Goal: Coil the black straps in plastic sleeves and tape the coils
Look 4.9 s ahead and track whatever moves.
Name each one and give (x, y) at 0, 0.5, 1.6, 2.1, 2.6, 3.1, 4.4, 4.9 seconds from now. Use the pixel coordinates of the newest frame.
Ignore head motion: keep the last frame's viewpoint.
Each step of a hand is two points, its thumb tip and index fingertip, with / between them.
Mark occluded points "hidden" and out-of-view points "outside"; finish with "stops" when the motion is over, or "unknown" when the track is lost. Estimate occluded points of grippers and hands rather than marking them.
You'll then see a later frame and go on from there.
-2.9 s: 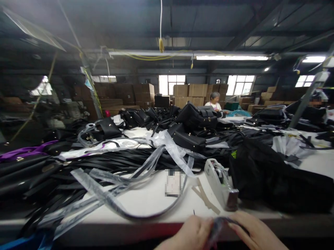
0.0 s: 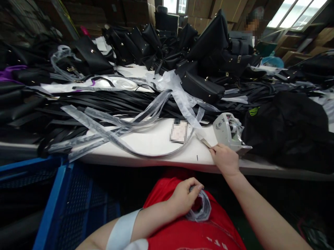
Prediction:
black strap in plastic sleeve: (199, 206) (200, 212) (205, 221) (206, 212) (207, 205) (210, 214) hidden (215, 189)
white paper strip: (206, 142) (218, 204) (213, 203) (215, 203) (216, 203) (215, 202) hidden (213, 184)
piece of clear tape: hidden hidden hidden hidden hidden hidden (243, 140) (249, 147)
left hand: (200, 187)/(201, 192) (202, 186)/(206, 194) (216, 210)/(213, 210) (213, 201)/(210, 191) (215, 207)/(212, 204) (214, 209)/(209, 198) unknown
right hand: (211, 149)/(212, 152) (230, 203)/(240, 217) (214, 189)/(219, 200) unknown

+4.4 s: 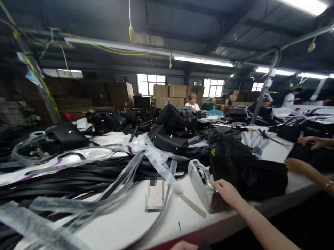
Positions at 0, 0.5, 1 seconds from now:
piece of clear tape: (212, 183) (217, 190) outside
right hand: (213, 181)/(213, 188) (218, 194)/(219, 198) (213, 249)/outside

